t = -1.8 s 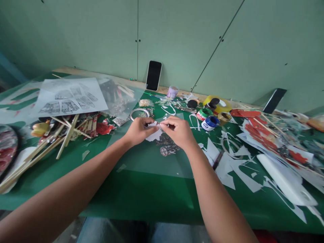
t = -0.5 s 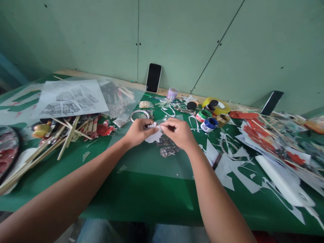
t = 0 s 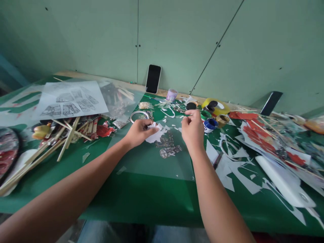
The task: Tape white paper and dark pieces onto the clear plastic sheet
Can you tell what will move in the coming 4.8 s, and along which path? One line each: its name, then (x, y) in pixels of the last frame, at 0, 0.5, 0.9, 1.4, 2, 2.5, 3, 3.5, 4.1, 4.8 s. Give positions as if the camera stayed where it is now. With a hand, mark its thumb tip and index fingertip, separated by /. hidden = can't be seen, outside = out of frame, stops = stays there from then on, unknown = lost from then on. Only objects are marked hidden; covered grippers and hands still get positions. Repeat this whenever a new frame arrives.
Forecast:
right hand: (183, 117)/(181, 116) (161, 123)/(162, 127) (158, 126)/(159, 130) (162, 122)/(161, 128) (161, 125)/(158, 128) (160, 127)/(159, 132) (160, 129)/(159, 134) (160, 130)/(159, 135) (162, 128)/(161, 133) (162, 129)/(163, 134)

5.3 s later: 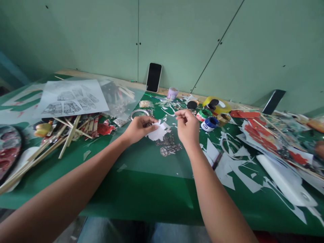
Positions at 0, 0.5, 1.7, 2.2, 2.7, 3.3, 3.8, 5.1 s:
left hand: (159, 127)/(157, 125) (161, 132)/(158, 126) (159, 124)/(155, 127) (160, 125)/(153, 127) (159, 126)/(154, 129) (157, 127)/(152, 131) stops
right hand: (178, 116)/(175, 115) (159, 123)/(165, 130) (168, 120)/(166, 112) (162, 123)/(158, 123) (161, 122)/(158, 125) (160, 124)/(160, 130) (161, 124)/(159, 129) (161, 126)/(159, 132)

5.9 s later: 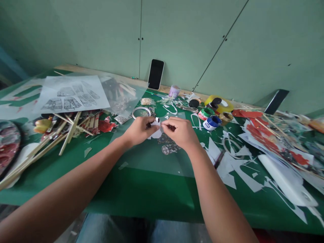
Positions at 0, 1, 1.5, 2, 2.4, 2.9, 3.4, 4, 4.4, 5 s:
paper cutout with dark patterned front and white back: (156, 130) (156, 130) (156, 129) (157, 130) (156, 129) (156, 129) (157, 129) (158, 123) (155, 125) (159, 124)
left hand: (158, 126)/(150, 130) (158, 127)/(149, 130) (158, 127)/(150, 131) (159, 127)/(150, 131) (158, 127)/(149, 130) (158, 126)/(150, 130) (159, 126)/(151, 130) (159, 120)/(153, 124) (161, 119)/(155, 124) (161, 117)/(154, 122)
right hand: (164, 125)/(163, 132) (164, 126)/(163, 131) (165, 125)/(163, 131) (166, 126)/(165, 132) (163, 125)/(162, 130) (164, 126)/(162, 131) (165, 126)/(162, 130) (169, 115)/(168, 122) (160, 122)/(166, 128) (166, 119)/(170, 125)

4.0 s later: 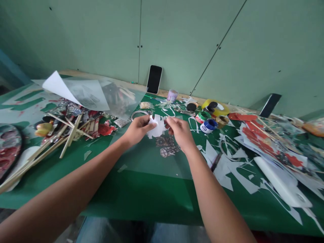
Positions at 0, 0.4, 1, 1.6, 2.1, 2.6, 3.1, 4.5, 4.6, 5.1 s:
paper cutout with dark patterned front and white back: (157, 127) (154, 129) (158, 127) (157, 130) (162, 123) (180, 116) (189, 127) (178, 148) stops
clear frosted plastic sheet: (153, 155) (153, 155) (153, 155) (153, 155) (153, 155) (153, 155) (153, 155) (152, 148) (152, 148) (150, 151)
left hand: (158, 124)/(152, 127) (160, 123)/(154, 128) (159, 121)/(153, 126) (158, 120)/(152, 127) (156, 123)/(153, 123) (145, 125)/(150, 120) (143, 185)/(138, 162) (139, 141)/(138, 115) (139, 140)/(137, 116) (138, 138)/(137, 120)
right hand: (167, 119)/(166, 125) (159, 125)/(164, 131) (164, 122)/(168, 128) (162, 122)/(168, 129) (167, 124)/(164, 117) (180, 115)/(181, 111) (193, 120)/(194, 123) (184, 144)/(182, 143) stops

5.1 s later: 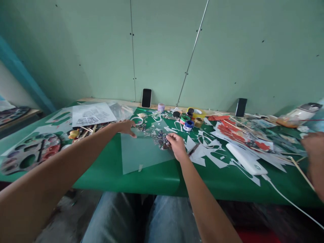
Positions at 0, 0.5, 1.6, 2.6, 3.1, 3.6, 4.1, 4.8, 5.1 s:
paper cutout with dark patterned front and white back: (163, 140) (163, 139) (177, 133) (175, 137) (197, 129) (234, 128) (242, 122) (211, 124) (167, 142)
clear frosted plastic sheet: (146, 146) (144, 147) (141, 105) (133, 100) (180, 132) (213, 126) (217, 121) (189, 125) (156, 147)
long dark patterned cutout: (160, 141) (160, 141) (160, 141) (160, 141) (160, 141) (160, 141) (163, 140) (151, 136) (151, 136)
left hand: (136, 137)/(136, 126) (134, 137)/(136, 128) (123, 84)/(126, 88) (105, 90)/(106, 89) (134, 118)/(138, 118) (130, 120)/(132, 121) (160, 138)/(157, 128) (143, 119)/(147, 120) (130, 124)/(130, 121)
right hand: (165, 135)/(166, 137) (166, 134)/(168, 136) (180, 130)/(181, 133) (180, 130)/(179, 132) (194, 124)/(195, 126) (232, 118)/(230, 122) (243, 115)/(238, 119) (209, 120)/(209, 124) (166, 138)/(169, 140)

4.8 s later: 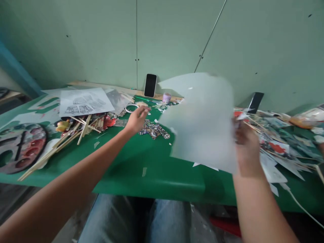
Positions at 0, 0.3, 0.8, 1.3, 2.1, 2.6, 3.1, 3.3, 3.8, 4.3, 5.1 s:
paper cutout with dark patterned front and white back: (238, 125) (175, 141) (177, 138) (162, 143) (147, 159) stops
clear frosted plastic sheet: (202, 122) (160, 145) (160, 146) (155, 146) (157, 144) stops
left hand: (147, 111)/(151, 112) (131, 117)/(131, 113) (145, 144)/(146, 132) (140, 135)/(142, 128) (134, 171)/(135, 159) (135, 171)/(138, 163) (135, 171)/(139, 173) (134, 171)/(138, 172) (134, 171)/(139, 167) (140, 171)/(147, 155) (140, 183)/(147, 176)
right hand: (238, 120)/(233, 123) (174, 136)/(177, 138) (179, 132)/(181, 134) (166, 140)/(168, 140) (152, 154)/(151, 155) (152, 154)/(151, 155) (151, 155)/(150, 155) (151, 156)/(150, 155) (155, 154)/(154, 149) (151, 185)/(146, 170) (154, 184)/(151, 173)

